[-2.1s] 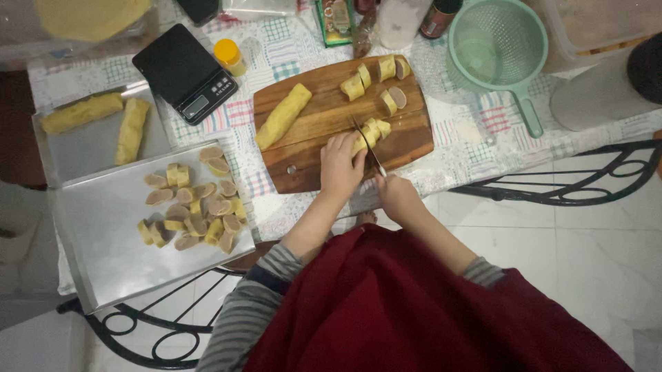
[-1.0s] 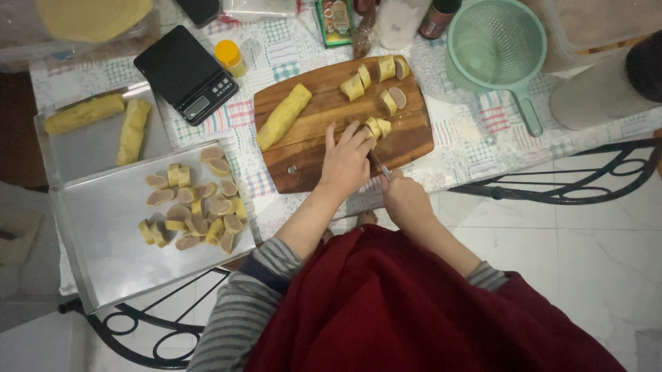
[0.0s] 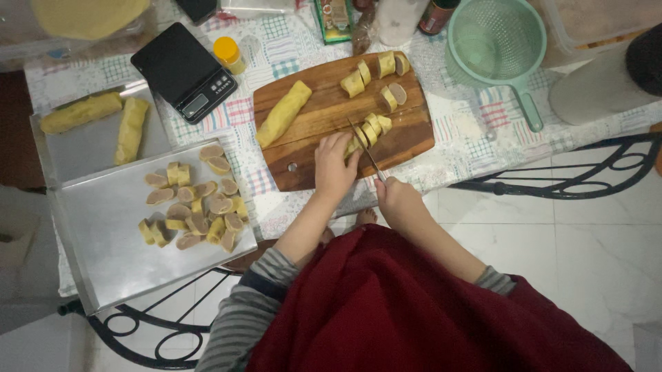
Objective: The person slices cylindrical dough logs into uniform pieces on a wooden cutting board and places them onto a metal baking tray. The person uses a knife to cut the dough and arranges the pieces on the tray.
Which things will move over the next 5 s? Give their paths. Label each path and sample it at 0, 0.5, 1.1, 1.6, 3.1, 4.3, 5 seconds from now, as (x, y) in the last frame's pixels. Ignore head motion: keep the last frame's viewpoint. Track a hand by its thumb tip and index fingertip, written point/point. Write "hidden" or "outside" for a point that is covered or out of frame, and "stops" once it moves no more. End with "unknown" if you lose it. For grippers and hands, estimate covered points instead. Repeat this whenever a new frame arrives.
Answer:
yellow filled dough log: (353, 145) (352, 146) (351, 145) hidden (344, 148) (342, 149) (342, 156)
left hand: (358, 152)/(351, 134) (359, 152)/(352, 135) (358, 150)/(351, 134) (368, 134)/(348, 117) (351, 151)/(344, 139) (350, 151)/(343, 141) (356, 125)/(340, 115)
right hand: (377, 182)/(387, 192) (370, 175)/(380, 189) (379, 175)/(386, 192) (374, 166)/(386, 175) (374, 185)/(384, 193) (367, 174)/(376, 184) (369, 152)/(383, 158)

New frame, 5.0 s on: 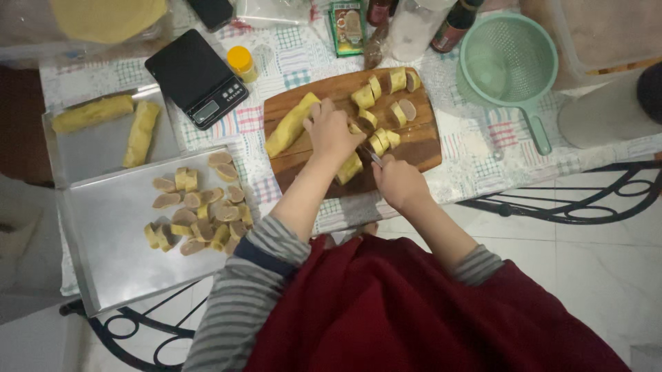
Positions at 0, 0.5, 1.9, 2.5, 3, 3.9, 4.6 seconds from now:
kitchen knife: (371, 155) (371, 153) (364, 173) (361, 169) (364, 161) (367, 161) (361, 174)
left hand: (363, 138)/(347, 127) (364, 141)/(349, 129) (353, 164)/(349, 155) (354, 165)/(349, 154) (350, 165)/(343, 142) (350, 166)/(340, 143) (346, 165)/(337, 150)
right hand: (375, 164)/(388, 171) (375, 166)/(389, 171) (371, 201)/(381, 208) (368, 193)/(375, 201) (370, 177)/(382, 188) (377, 184)/(385, 192) (369, 197)/(380, 205)

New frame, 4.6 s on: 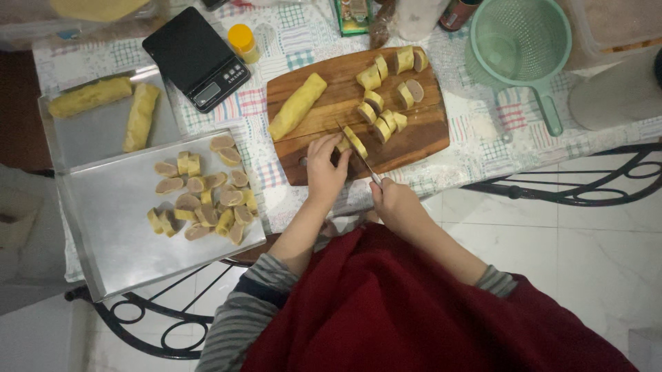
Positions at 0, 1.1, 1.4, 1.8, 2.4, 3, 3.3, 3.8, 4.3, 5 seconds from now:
kitchen knife: (363, 161) (362, 164) (362, 165) (363, 166) (363, 149) (362, 118) (365, 120) (362, 107) (349, 149) (356, 129)
yellow filled dough log: (342, 146) (341, 144) (339, 144) (339, 145) (330, 137) (329, 105) stops
yellow filled dough log: (298, 105) (298, 105) (298, 105) (298, 105) (298, 105) (298, 105) (298, 105) (296, 81) (289, 94) (319, 166)
left hand: (348, 152)/(339, 137) (347, 152)/(339, 136) (347, 151)/(339, 136) (344, 151)/(338, 138) (336, 143)/(324, 124) (326, 104)/(343, 85) (328, 109)/(350, 92) (302, 99)/(298, 63) (297, 111)/(287, 86) (331, 175)/(320, 145)
right hand: (372, 185)/(382, 193) (368, 188)/(379, 197) (367, 188)/(377, 198) (366, 189)/(375, 196) (372, 172)/(385, 182) (370, 133)/(380, 153) (365, 130)/(376, 142) (373, 132)/(385, 148) (365, 170)/(379, 178) (375, 156)/(383, 164)

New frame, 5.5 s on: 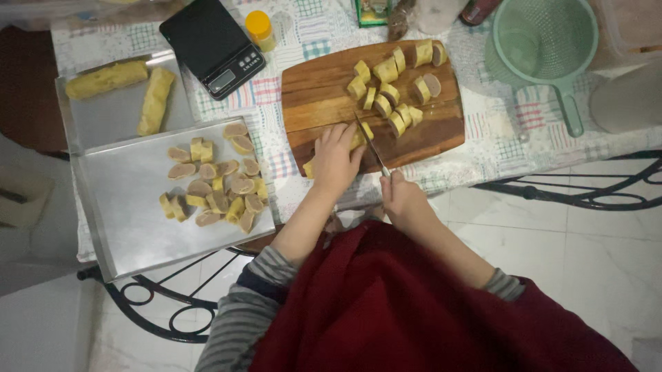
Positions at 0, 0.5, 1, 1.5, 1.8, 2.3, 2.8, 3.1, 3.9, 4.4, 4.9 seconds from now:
kitchen knife: (373, 151) (372, 150) (365, 144) (367, 144) (373, 142) (385, 152) (370, 153) (367, 156) (363, 155) (360, 151) (357, 148)
yellow filled dough log: (341, 148) (337, 149) (335, 148) (335, 149) (335, 151) (319, 160) (340, 145) (339, 146) (335, 148) stops
left hand: (362, 149)/(354, 124) (358, 148)/(353, 126) (358, 146)/(352, 125) (359, 146)/(351, 124) (360, 147)/(350, 119) (359, 148)/(374, 125) (353, 150)/(343, 129) stops
right hand: (383, 178)/(392, 183) (378, 177)/(388, 185) (372, 168)/(379, 180) (374, 169)/(383, 180) (385, 166)/(394, 177) (388, 165)/(403, 171) (371, 203)/(381, 184) (374, 187)/(385, 192) (369, 182)/(379, 194) (367, 177)/(374, 188) (364, 171)/(374, 181)

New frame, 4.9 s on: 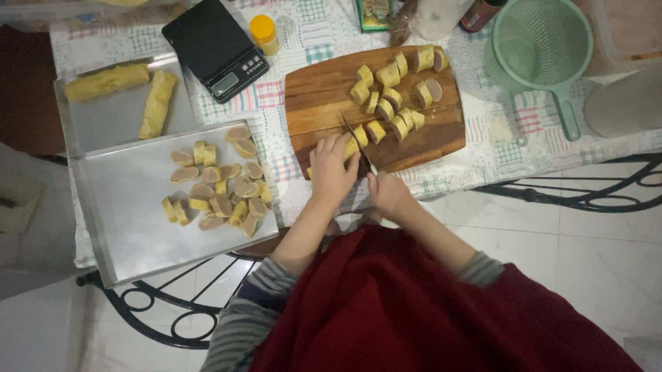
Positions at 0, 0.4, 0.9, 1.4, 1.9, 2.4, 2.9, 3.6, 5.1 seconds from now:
kitchen knife: (362, 153) (366, 131) (367, 118) (382, 133) (365, 139) (362, 139) (357, 135) (364, 148) (388, 130)
yellow filled dough log: (341, 154) (342, 153) (348, 133) (347, 134) (345, 135) (344, 137) (342, 137) (343, 138) hidden
left hand: (358, 156)/(350, 134) (351, 162)/(342, 136) (360, 142)/(343, 106) (350, 126)/(367, 108) (354, 140)/(343, 118) (352, 140)/(342, 121) (351, 140)/(343, 122) (352, 140)/(343, 123) (353, 127)/(372, 111)
right hand: (368, 176)/(378, 186) (376, 155)/(385, 166) (384, 140)/(392, 154) (381, 139)/(395, 146) (374, 162)/(384, 171) (369, 163)/(380, 172) (364, 156)/(373, 166) (368, 164)/(377, 175) (388, 141)/(401, 148)

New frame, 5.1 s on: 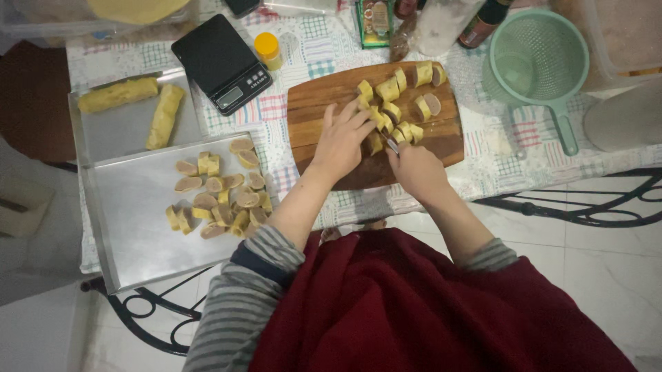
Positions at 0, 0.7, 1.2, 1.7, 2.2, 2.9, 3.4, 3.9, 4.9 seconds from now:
kitchen knife: (389, 141) (363, 151) (361, 160) (357, 153) (354, 153) (361, 165) (364, 162) (367, 140) (365, 148)
yellow filled dough log: hidden (342, 150) (343, 153) (340, 154) (340, 155) (344, 156) (341, 152) (336, 153) (326, 154)
left hand: (355, 138)/(374, 123) (350, 155)/(340, 137) (349, 157)/(340, 140) (349, 156)/(342, 142) (350, 156)/(342, 142) (351, 164)/(344, 142) (351, 161)/(340, 141) (351, 129)/(351, 109) (337, 92)/(340, 76)
right hand: (389, 151)/(402, 158) (375, 177)/(382, 186) (371, 182)/(382, 192) (365, 174)/(375, 186) (362, 174)/(372, 187) (364, 183)/(373, 198) (373, 186)/(382, 197) (369, 149)/(382, 157) (366, 158)/(381, 157)

